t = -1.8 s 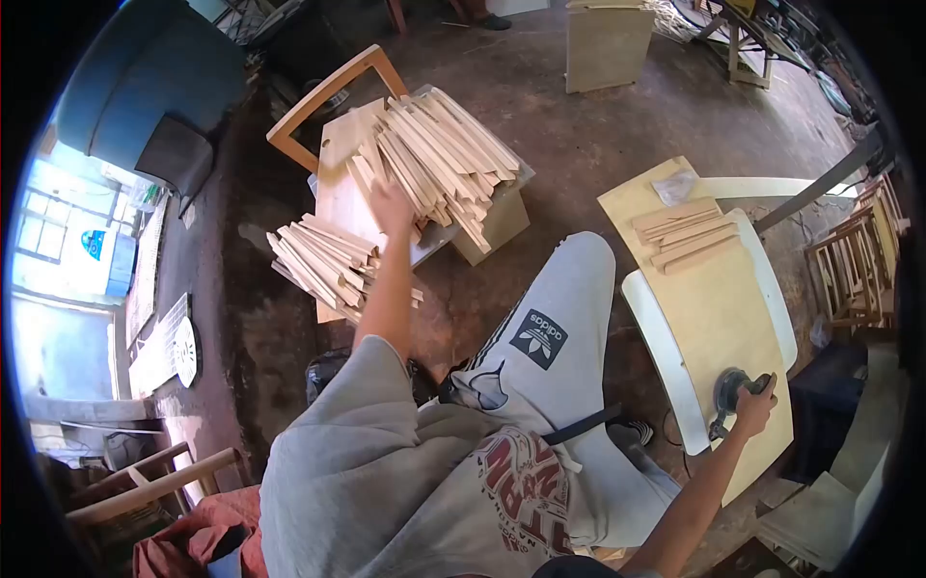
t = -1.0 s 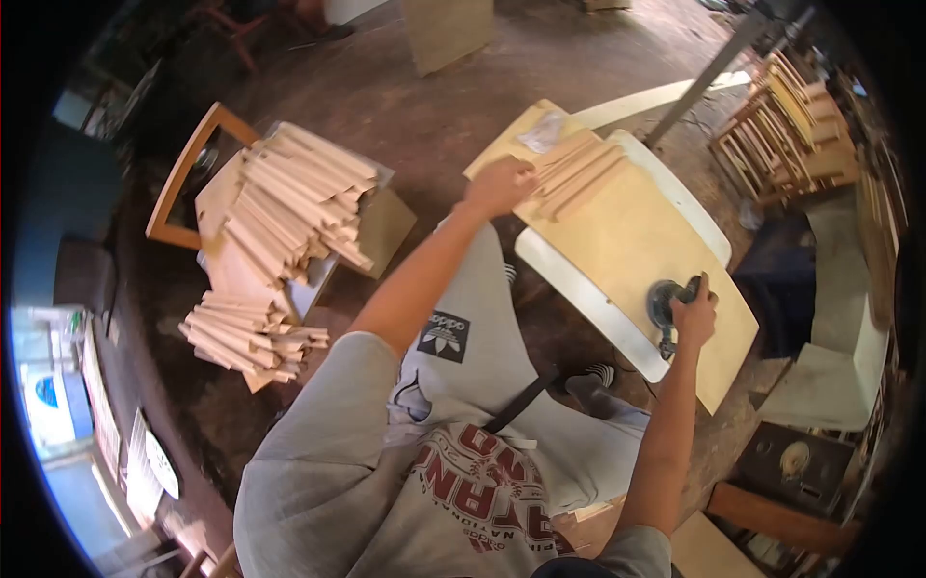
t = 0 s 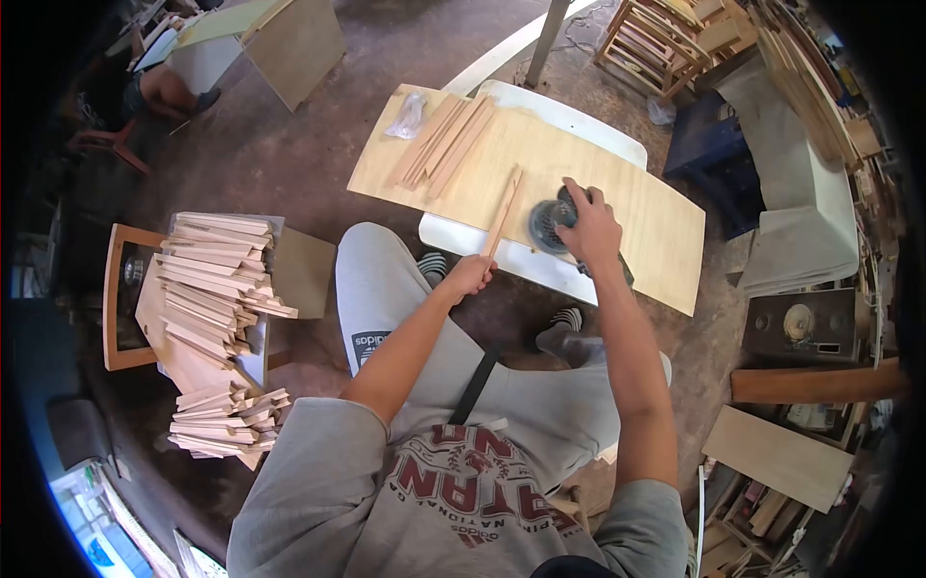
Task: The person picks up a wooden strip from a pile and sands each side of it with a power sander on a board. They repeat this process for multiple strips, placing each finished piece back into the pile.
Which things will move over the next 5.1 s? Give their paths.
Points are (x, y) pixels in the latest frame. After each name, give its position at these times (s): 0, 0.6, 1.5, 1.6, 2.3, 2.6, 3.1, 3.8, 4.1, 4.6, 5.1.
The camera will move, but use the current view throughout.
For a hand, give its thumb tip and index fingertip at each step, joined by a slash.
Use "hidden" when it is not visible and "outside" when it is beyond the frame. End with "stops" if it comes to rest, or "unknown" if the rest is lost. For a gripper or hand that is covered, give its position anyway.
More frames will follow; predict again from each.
dark green orbital power sander: (556, 225) (513, 191) (523, 165) (522, 163) (529, 167) (517, 167) (494, 203) (513, 198) (519, 194) (512, 180) (513, 162)
right hand: (564, 230)/(567, 181) (523, 193)/(509, 148) (532, 161)/(523, 118) (532, 159)/(523, 117) (534, 164)/(530, 120) (526, 166)/(520, 122) (500, 212)/(491, 161) (522, 205)/(508, 159) (526, 197)/(513, 153) (519, 186)/(507, 143) (518, 164)/(509, 120)

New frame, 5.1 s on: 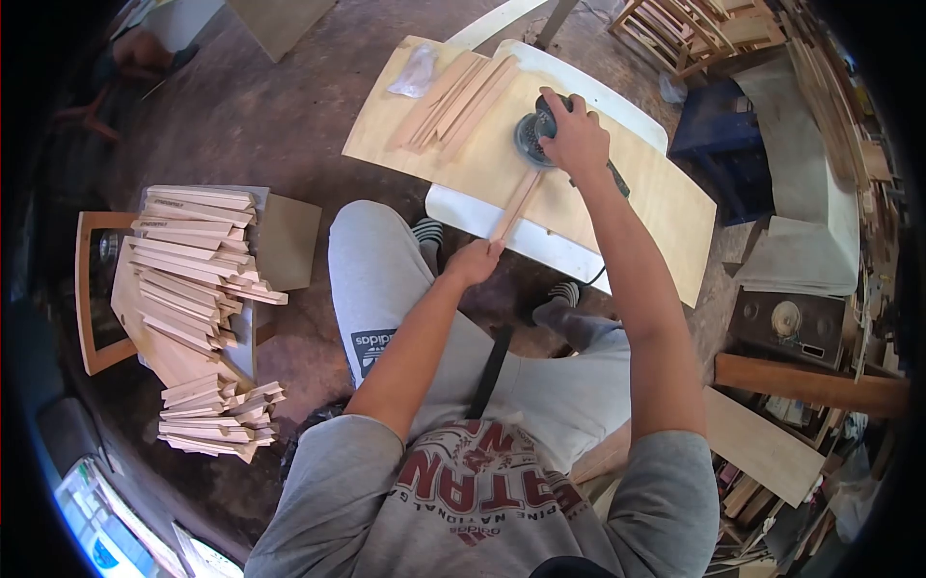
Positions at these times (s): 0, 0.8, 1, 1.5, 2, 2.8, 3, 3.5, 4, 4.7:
dark green orbital power sander: (543, 139) (553, 139) (560, 140) (567, 166) (568, 161) (529, 197) (537, 178) (555, 142) (563, 172) (637, 217)
left hand: (501, 241)/(490, 255) (501, 243)/(493, 257) (502, 243)/(493, 257) (504, 241)/(492, 259) (502, 243)/(493, 261) (501, 241)/(492, 262) (502, 242)/(492, 264) (502, 241)/(491, 264) (503, 241)/(491, 263) (504, 205)/(511, 189)
right hand: (547, 141)/(544, 92) (560, 144)/(563, 95) (565, 146)/(568, 97) (575, 168)/(576, 117) (577, 161)/(575, 114) (529, 207)/(524, 154) (539, 186)/(536, 135) (558, 145)/(559, 96) (571, 174)/(573, 126) (646, 218)/(662, 180)

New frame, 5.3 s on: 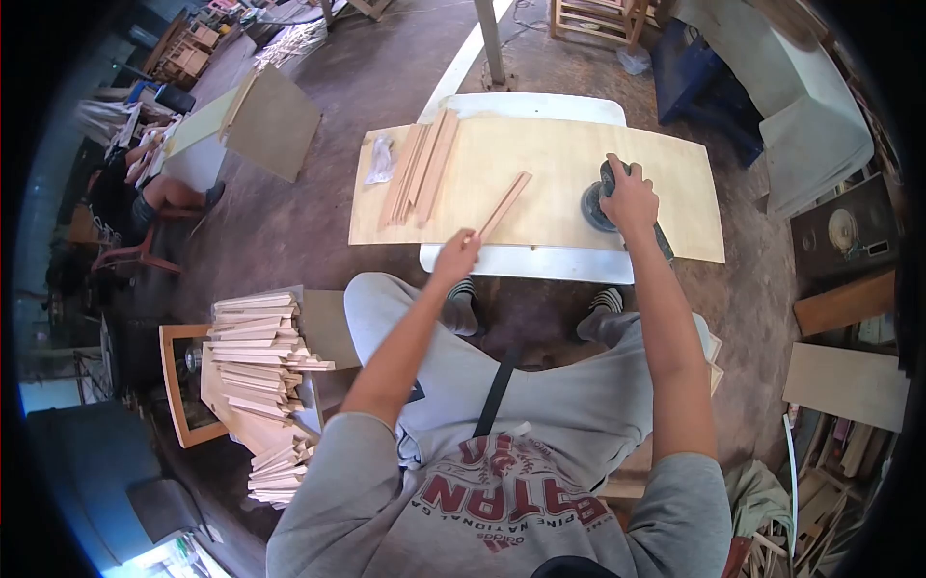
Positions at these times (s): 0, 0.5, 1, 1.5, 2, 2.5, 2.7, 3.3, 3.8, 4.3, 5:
dark green orbital power sander: (605, 204) (497, 228) (507, 223) (480, 197) (476, 202) (541, 196) (560, 205) (574, 203) (578, 205) (530, 219) (485, 216)
light wooden strip: (498, 214) (494, 257) (491, 233) (492, 234) (491, 241) (375, 216) (228, 313) hidden hidden hidden hidden
light wooden strip: (437, 168) (437, 168) (437, 168) (437, 168) (437, 168) (437, 168) (437, 168) (437, 168) (445, 166) (504, 234) (501, 234)
left hand: (478, 239)/(474, 234) (490, 267)/(496, 294) (488, 264)/(496, 291) (490, 266)/(495, 292) (491, 269)/(496, 296) (404, 249)/(425, 254) (269, 325)/(282, 315) (305, 255)/(298, 247) (446, 223)/(439, 216) (488, 270)/(498, 289) (503, 272)/(511, 287)
right hand: (610, 202)/(610, 156) (510, 235)/(486, 192) (520, 228)/(500, 182) (495, 201)/(476, 156) (490, 210)/(467, 167) (541, 188)/(537, 141) (566, 192)/(560, 145) (581, 194)/(581, 147) (585, 203)/(581, 158) (543, 224)/(528, 174) (501, 221)/(480, 175)

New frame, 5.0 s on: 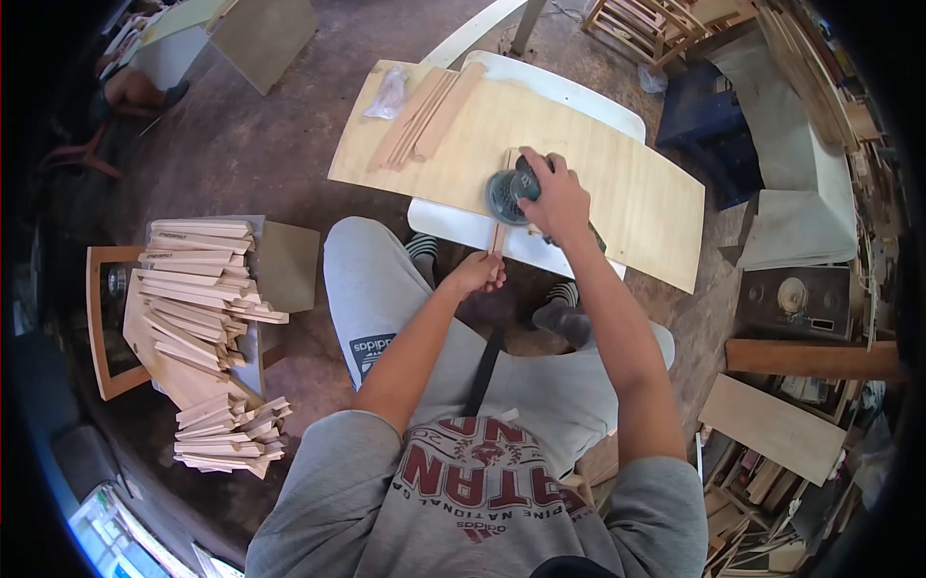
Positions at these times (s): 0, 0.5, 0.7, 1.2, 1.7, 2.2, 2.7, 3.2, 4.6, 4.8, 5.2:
dark green orbital power sander: (514, 194) (510, 174) (514, 154) (505, 213) (550, 220) (566, 175) (537, 220) (541, 226) (629, 228) (634, 230) (602, 213)
light wooden strip: (503, 211) (503, 212) (500, 214) (498, 210) (518, 220) (524, 220) (524, 228) (525, 228) (497, 228) (492, 220) (507, 208)
left hand: (498, 251)/(501, 267) (501, 253)/(502, 270) (501, 252)/(503, 270) (503, 257)/(505, 270) (501, 247)/(500, 271) (505, 247)/(496, 273) (508, 249)/(499, 275) (510, 250)/(501, 275) (496, 191)/(506, 181) (476, 192)/(482, 180) (495, 247)/(489, 257)
right hand: (527, 204)/(525, 150) (522, 180)/(522, 128) (524, 154)/(527, 105) (521, 222)/(523, 167) (561, 236)/(569, 182) (572, 175)/(573, 129) (535, 236)/(533, 183) (544, 238)/(546, 187) (635, 227)/(650, 191) (641, 229)/(656, 194) (609, 217)/(622, 172)

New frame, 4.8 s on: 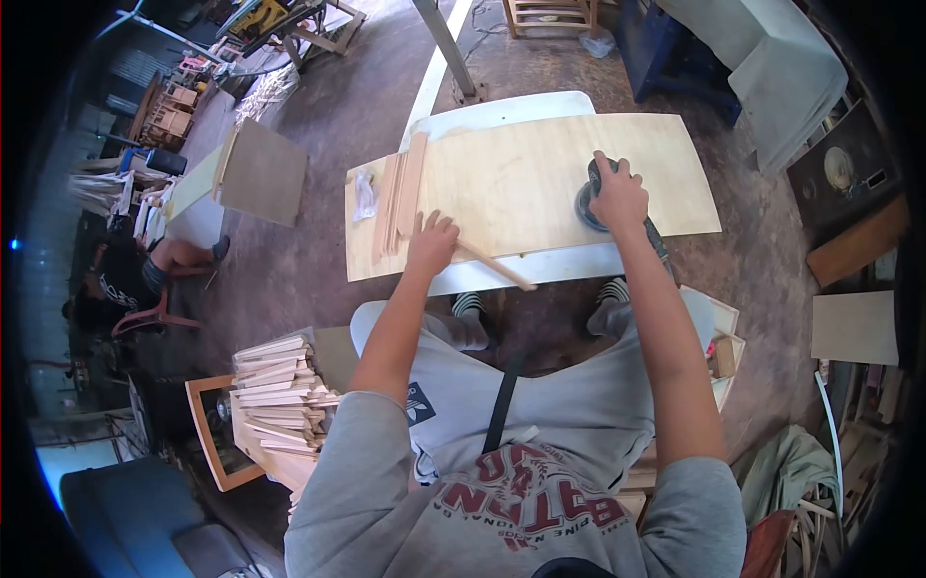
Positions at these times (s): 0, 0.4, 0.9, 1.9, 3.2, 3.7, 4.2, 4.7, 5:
dark green orbital power sander: (598, 204) (551, 208) (476, 224) (473, 219) (465, 188) (467, 243) (546, 192) (556, 205) (552, 205)
light wooden strip: (483, 260) (490, 244) (488, 257) (490, 254) (492, 251) (490, 256) (431, 232) (244, 447) (280, 456)
left hand: (453, 245)/(453, 232) (492, 282)/(495, 292) (495, 284)/(498, 303) (496, 284)/(499, 303) (498, 288)/(500, 307) (499, 286)/(501, 305) (454, 275)/(465, 284) (275, 442)/(267, 450) (299, 449)/(296, 458)
right hand: (604, 198)/(598, 157) (560, 207)/(545, 160) (486, 223)/(453, 190) (485, 221)/(450, 190) (474, 188)/(444, 156) (476, 247)/(441, 212) (540, 178)/(535, 145) (559, 189)/(547, 145) (555, 189)/(541, 146)

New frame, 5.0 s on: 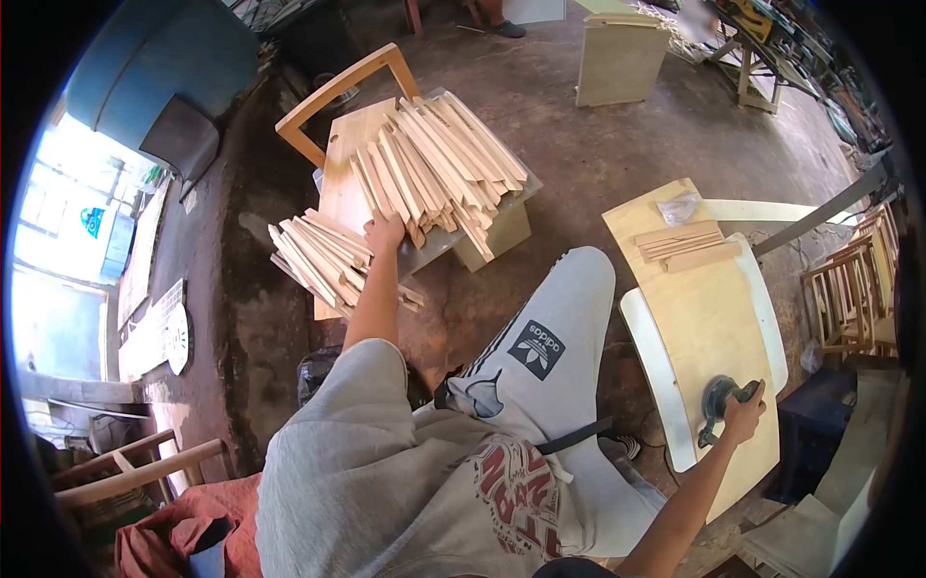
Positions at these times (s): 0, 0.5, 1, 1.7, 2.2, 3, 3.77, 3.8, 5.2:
dark green orbital power sander: (722, 400) (725, 398) (731, 411) (726, 410) (725, 413) (711, 365) (723, 365) (722, 365) (713, 371)
light wooden strip: (703, 256) (703, 256) (707, 261) (706, 261) (678, 363) stops
left hand: (391, 212)/(373, 209) (675, 261)/(675, 244) (671, 273)/(681, 253) (683, 276)/(678, 266) (648, 364)/(633, 370) (650, 376)/(634, 372) stops
right hand: (735, 400)/(764, 380) (732, 400)/(762, 382) (732, 416)/(764, 397) (729, 413)/(760, 394) (729, 416)/(760, 398) (712, 373)/(735, 338) (727, 368)/(748, 339) (727, 368)/(748, 339) (716, 376)/(732, 344)

